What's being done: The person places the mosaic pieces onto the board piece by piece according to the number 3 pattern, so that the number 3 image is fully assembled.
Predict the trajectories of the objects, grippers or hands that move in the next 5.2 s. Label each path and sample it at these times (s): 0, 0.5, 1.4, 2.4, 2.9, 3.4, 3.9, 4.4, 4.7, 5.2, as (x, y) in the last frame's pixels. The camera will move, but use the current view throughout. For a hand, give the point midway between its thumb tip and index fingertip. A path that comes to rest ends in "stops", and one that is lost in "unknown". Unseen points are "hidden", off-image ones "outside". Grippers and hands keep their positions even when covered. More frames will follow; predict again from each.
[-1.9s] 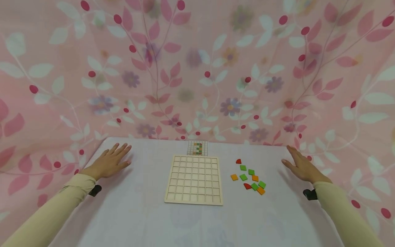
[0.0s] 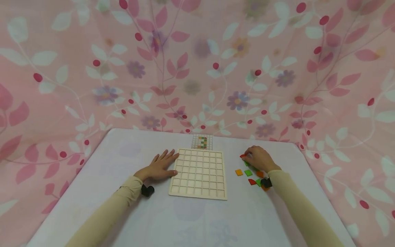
red quarter-circle mosaic tile: (243, 156) (241, 154) (226, 153) (210, 157) (208, 158) stops
right hand: (243, 158) (242, 156) (226, 156) (210, 160) (207, 161) stops

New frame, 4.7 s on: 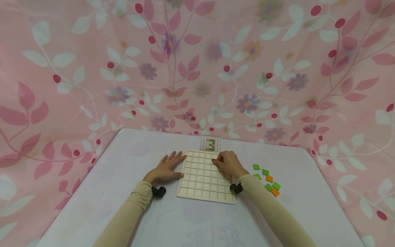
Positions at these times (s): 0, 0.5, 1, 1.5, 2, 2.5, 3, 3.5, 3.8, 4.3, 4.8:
right hand: (214, 164) (214, 165) (212, 163) (211, 163) (211, 164) (217, 158) (240, 157) (249, 162) (251, 166) (256, 168) (257, 167)

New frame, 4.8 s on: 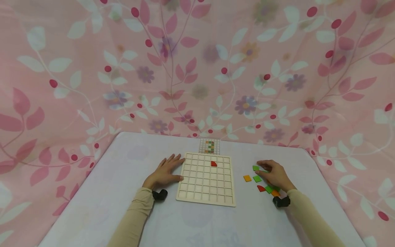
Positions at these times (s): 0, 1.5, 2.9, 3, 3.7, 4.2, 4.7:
green square mosaic tile: (256, 167) (252, 163) (218, 160) (215, 160) (206, 163) stops
right hand: (256, 169) (253, 164) (218, 160) (216, 160) (206, 164) stops

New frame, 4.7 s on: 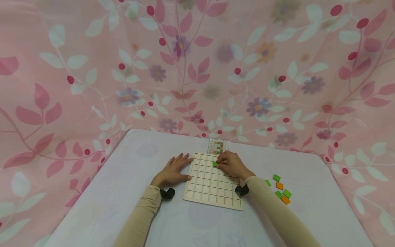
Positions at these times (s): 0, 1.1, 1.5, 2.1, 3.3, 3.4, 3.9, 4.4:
right hand: (215, 166) (217, 164) (218, 163) (244, 160) (261, 179) (258, 180) stops

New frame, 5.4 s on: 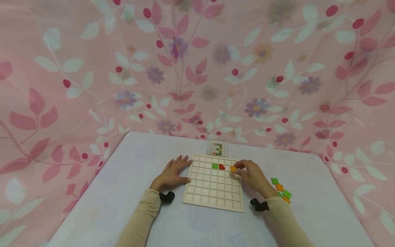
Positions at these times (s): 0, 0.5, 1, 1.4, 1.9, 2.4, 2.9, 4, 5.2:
orange square mosaic tile: (233, 169) (224, 165) (217, 164) (216, 162) (212, 162) (210, 162) (209, 164) stops
right hand: (234, 170) (224, 166) (217, 165) (216, 163) (212, 162) (210, 163) (208, 166) (207, 162) (231, 153)

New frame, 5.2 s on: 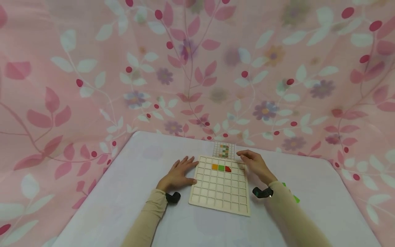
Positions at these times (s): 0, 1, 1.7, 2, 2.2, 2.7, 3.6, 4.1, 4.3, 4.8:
green square mosaic tile: (282, 185) (282, 185) (282, 185) (282, 185) (281, 185) (280, 186) (278, 185) (274, 182) (272, 181) (260, 177)
right hand: (238, 156) (282, 177) (282, 184) (281, 184) (281, 185) (281, 187) (280, 187) (276, 185) (274, 183) (263, 179)

